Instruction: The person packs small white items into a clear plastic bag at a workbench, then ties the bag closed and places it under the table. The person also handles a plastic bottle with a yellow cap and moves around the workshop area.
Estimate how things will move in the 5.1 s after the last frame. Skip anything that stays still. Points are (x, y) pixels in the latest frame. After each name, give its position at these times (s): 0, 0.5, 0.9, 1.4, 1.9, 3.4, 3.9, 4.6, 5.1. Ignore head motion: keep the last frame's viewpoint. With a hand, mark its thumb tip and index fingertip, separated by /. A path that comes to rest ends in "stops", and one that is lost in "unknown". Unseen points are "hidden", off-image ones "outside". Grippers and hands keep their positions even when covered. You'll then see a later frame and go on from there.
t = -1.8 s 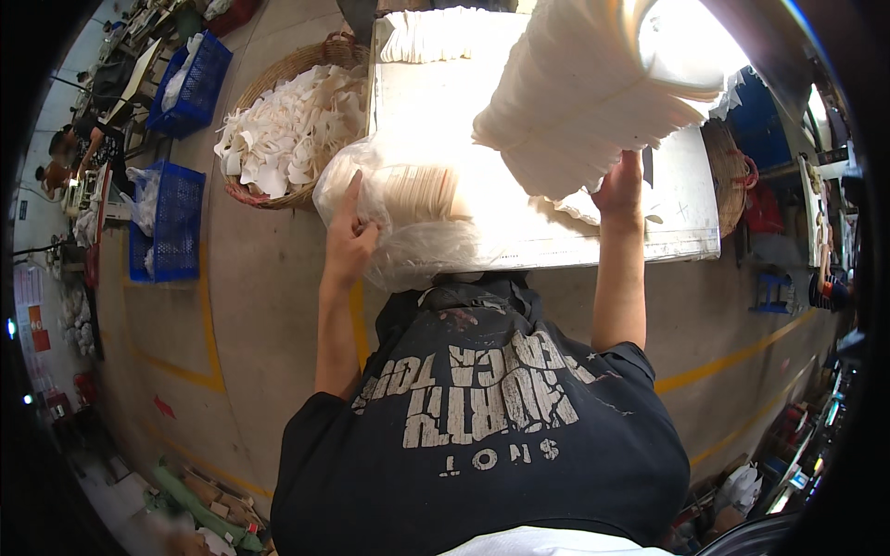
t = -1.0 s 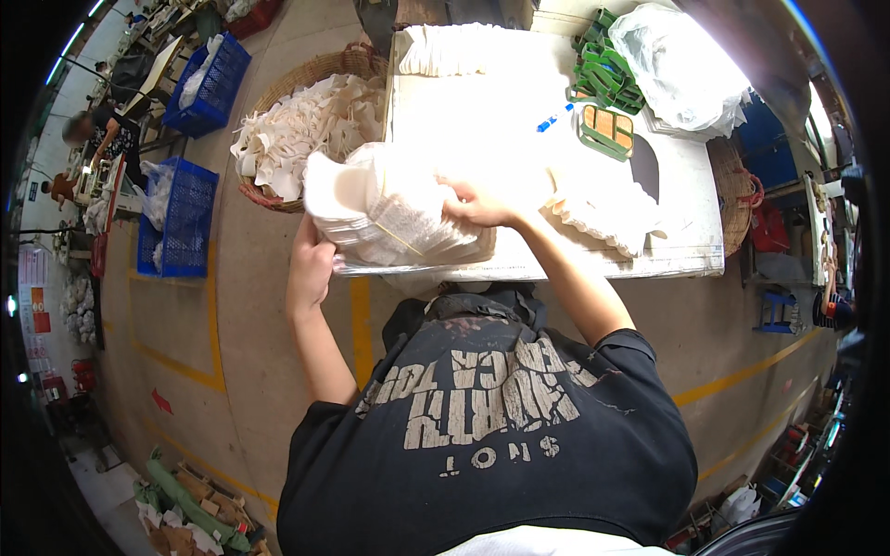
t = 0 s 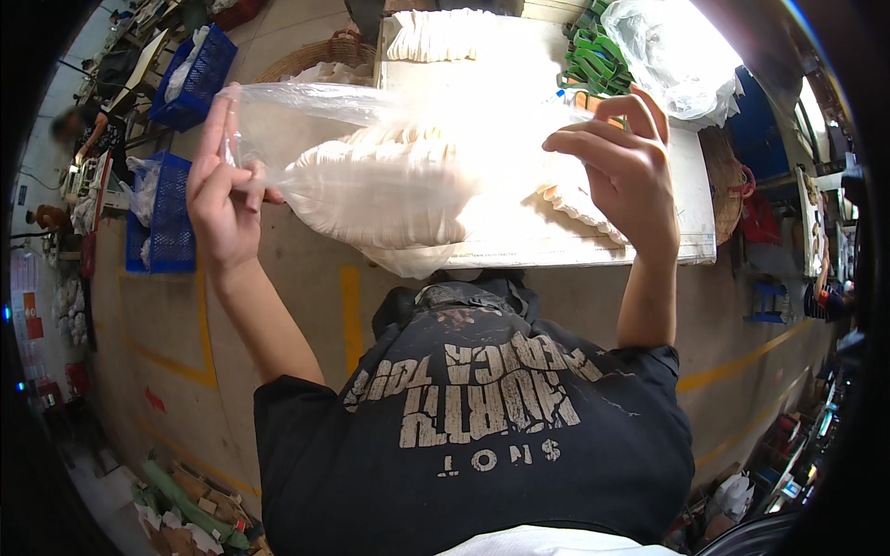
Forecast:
clear plastic bag: (389, 174) (420, 190) (419, 169) (443, 183) (462, 210) (483, 195) (485, 198) (446, 166) (455, 230)
banded stack of white fabric pieces: (378, 188) (417, 205) (402, 193) (434, 195) (471, 173) stops
banded stack of white fabric pieces: (581, 202) (581, 202) (581, 202) (581, 202) (597, 192) (598, 177) (617, 171) (608, 157) (477, 148)
left hand: (238, 166)/(234, 94) (257, 219)/(254, 121) (250, 215)/(226, 100) (284, 231)/(281, 122) (314, 233)/(314, 143) (364, 239)/(395, 157) (350, 234)/(373, 149) (398, 223)/(408, 125) (395, 217)/(395, 111)
right hand: (571, 148)/(554, 145) (613, 184)/(596, 176) (639, 174)/(623, 164) (642, 211)/(629, 202) (589, 226)/(611, 189) (599, 207)/(615, 196) (632, 206)/(638, 197) (660, 236)/(611, 190) (545, 189)/(567, 161)

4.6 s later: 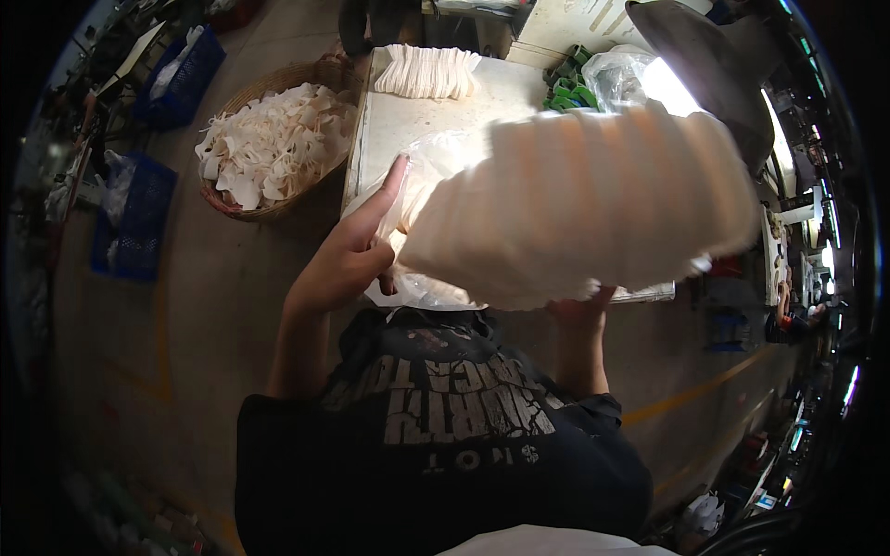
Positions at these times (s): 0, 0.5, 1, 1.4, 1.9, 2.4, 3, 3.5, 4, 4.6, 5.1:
clear plastic bag: (431, 208) (436, 269) (442, 251) (421, 237) (430, 232) (444, 229) (434, 254) (450, 254) (422, 248) (417, 237) (432, 230)
banded stack of white fabric pieces: (577, 208) (460, 194) (453, 220) (428, 222) (431, 222) (440, 222) hidden hidden hidden hidden hidden
left hand: (384, 259)/(399, 166) (383, 253)/(390, 152) (376, 227)/(391, 151) (325, 231)/(335, 161) (269, 197)/(273, 136) (299, 153)/(341, 140) (453, 226)/(449, 210) (410, 216)/(417, 210) (412, 235)/(433, 239) (435, 212)/(437, 179) (423, 237)/(394, 166)
right hand: (620, 277)/(577, 235) (517, 233)/(538, 209) (481, 225)/(494, 204) (496, 266)/(504, 224) (590, 247)/(612, 219) (571, 203)/(541, 176) (441, 243)/(449, 214) (494, 230)/(485, 225) (434, 233)/(437, 224) (415, 213)/(441, 238) (454, 202)/(437, 235)

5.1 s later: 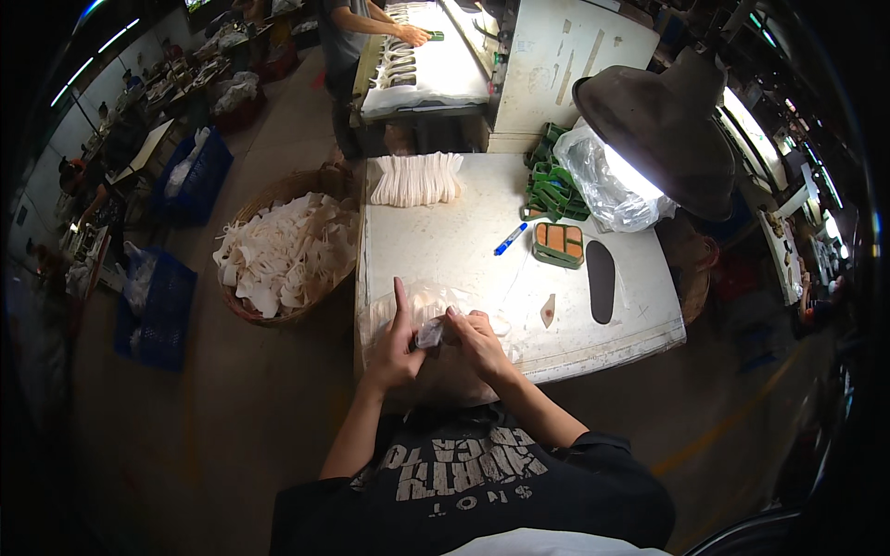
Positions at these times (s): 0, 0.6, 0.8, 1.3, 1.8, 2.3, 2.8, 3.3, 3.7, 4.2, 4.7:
clear plastic bag: (434, 338) (433, 340) (432, 344) (429, 346) (423, 347) (409, 350) (434, 364) (423, 369) (421, 362) (425, 368) (431, 371)
left hand: (428, 344)/(394, 284) (443, 341)/(432, 292) (441, 335)/(432, 318) (433, 334)/(423, 331) (387, 323)/(404, 334) (339, 322)/(336, 330) (425, 367)/(432, 387) (460, 384)/(458, 366) (422, 362)/(419, 359) (443, 391)/(427, 348) (450, 387)/(460, 347)
right hand: (450, 311)/(440, 341) (439, 340)/(431, 331) (434, 344)/(431, 338) (430, 345)/(420, 331) (412, 356)/(395, 340) (409, 408)/(412, 395) (461, 352)/(467, 380) (451, 369)/(452, 377) (430, 380)/(429, 357) (431, 380)/(432, 367) (433, 377)/(434, 373)

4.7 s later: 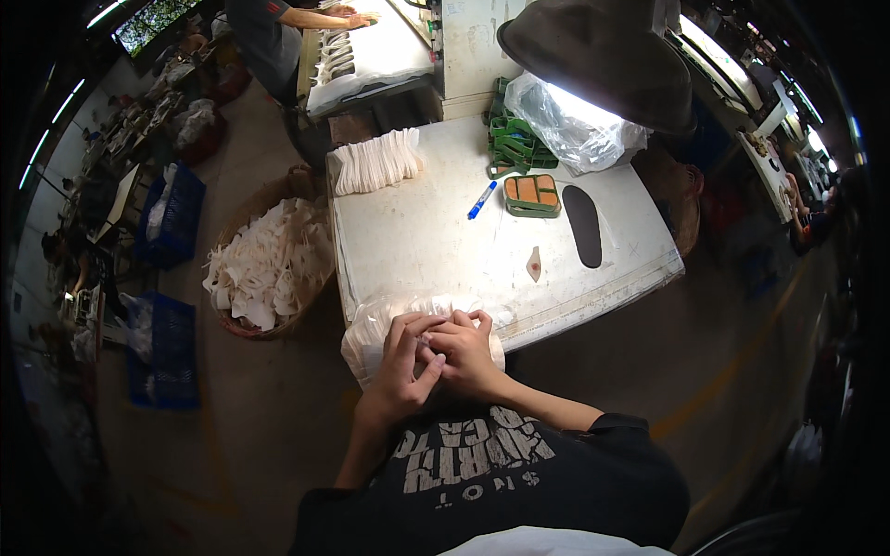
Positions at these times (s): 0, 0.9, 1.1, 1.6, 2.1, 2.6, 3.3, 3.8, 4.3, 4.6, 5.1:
clear plastic bag: (417, 347) (417, 338) (420, 337) (419, 342) (423, 339) (436, 331) (431, 331) (392, 327) (372, 329) (373, 332) (369, 341)
small diamond-shaped fabric scrap: (534, 264) (534, 264) (534, 264) (534, 264) (534, 264) (529, 265) (524, 205) hidden hidden hidden hidden
left hand: (438, 360)/(438, 317) (412, 344)/(411, 338) (416, 348)/(409, 338) (411, 333)/(407, 327) (404, 316)/(415, 321) (413, 313)/(420, 324) (410, 316)/(417, 327) (373, 325)/(378, 336) (338, 354)/(337, 361) (344, 355)/(343, 360) (327, 318)/(326, 323)
right hand: (423, 353)/(423, 349) (416, 346)/(418, 336) (420, 346)/(426, 340) (426, 344)/(430, 340) (440, 363)/(438, 363) (528, 274)/(540, 265) (536, 199)/(532, 205) (470, 229)/(463, 225) (212, 495)/(158, 462) (217, 500)/(167, 480) (448, 326)/(431, 338)

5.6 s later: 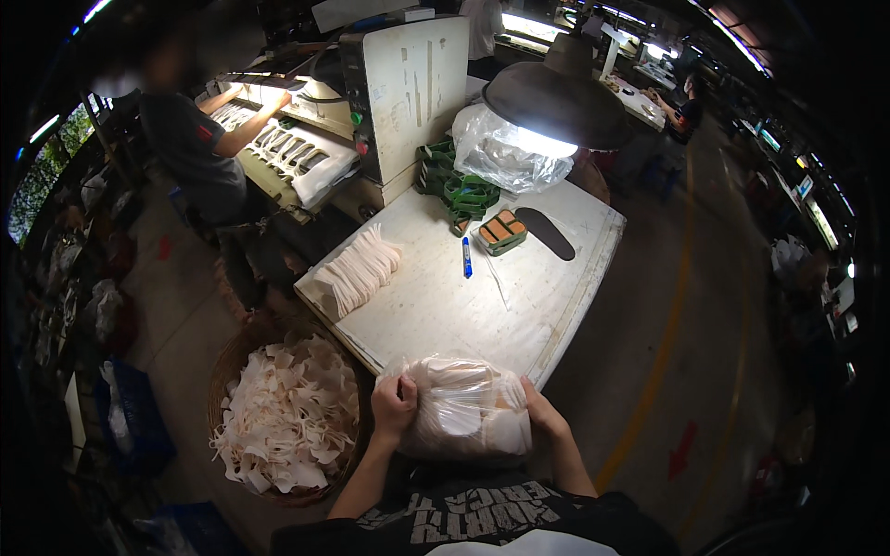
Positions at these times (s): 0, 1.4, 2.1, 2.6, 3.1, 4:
clear plastic bag: (459, 409) (456, 318) (459, 320) (464, 320) (465, 322) (467, 329)
white pen with blue cap: hidden hidden (521, 399) (466, 199) (401, 22) (406, 11)
left hand: (407, 377)/(406, 385) (396, 315)/(397, 327) (398, 314)/(405, 330) (404, 316)/(409, 332) (408, 321)/(412, 333) (408, 328)/(412, 341)
right hand: (521, 375)/(497, 385) (477, 496)/(482, 497) (534, 398)/(531, 396) (404, 98)/(426, 114) (378, 16)/(395, 14) (393, 8)/(398, 4)

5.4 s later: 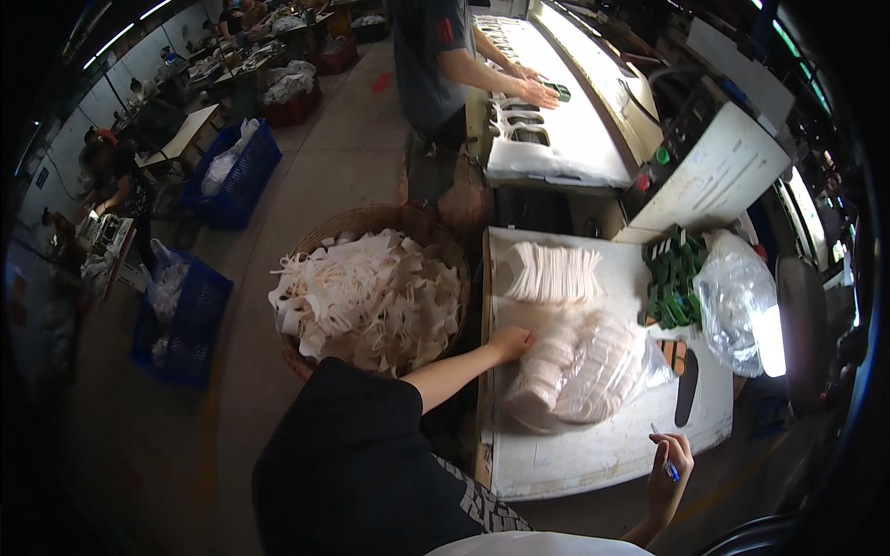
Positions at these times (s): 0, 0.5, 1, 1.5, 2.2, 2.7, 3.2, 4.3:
clear plastic bag: (577, 368) (541, 398) (481, 506) (464, 543) outside (579, 522) (615, 531) (655, 494)
white pen with blue cap: (665, 456) (596, 537) (445, 533) outside outside (582, 539) (616, 553) (658, 521)
left hand: (537, 336)/(526, 347) (496, 445)/(490, 449) (443, 513)/(436, 516) outside (515, 551)/(505, 545) (570, 514)/(567, 508) (614, 475)/(617, 466) (580, 507)/(575, 508)
right hand: (662, 440)/(655, 442) (589, 518)/(582, 511) (439, 542)/(448, 530) outside outside (576, 539)/(572, 543) (613, 546)/(605, 550) (655, 513)/(648, 512)

